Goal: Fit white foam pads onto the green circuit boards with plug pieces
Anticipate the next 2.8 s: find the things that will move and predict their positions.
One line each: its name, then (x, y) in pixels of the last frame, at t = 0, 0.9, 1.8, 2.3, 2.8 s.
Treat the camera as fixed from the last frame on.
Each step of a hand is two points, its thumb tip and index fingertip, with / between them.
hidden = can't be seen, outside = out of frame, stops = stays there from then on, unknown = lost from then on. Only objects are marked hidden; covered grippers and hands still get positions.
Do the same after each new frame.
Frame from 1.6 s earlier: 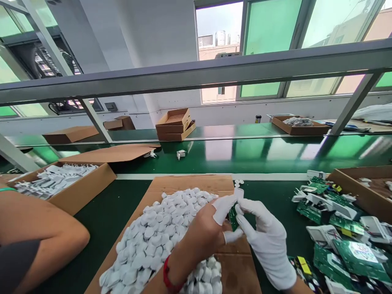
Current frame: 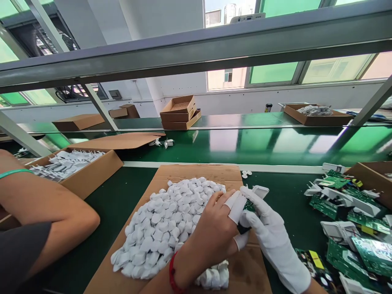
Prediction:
green circuit board with white plug: (251, 206) (238, 210) (246, 209) (239, 220) hidden
left hand: (245, 226)/(251, 200) (231, 236)/(232, 230) (241, 235)/(251, 198) (240, 212)/(253, 218) unknown
right hand: (242, 211)/(236, 191) (231, 219)/(227, 190) (245, 217)/(232, 194) (240, 227)/(225, 225) outside/(217, 271)

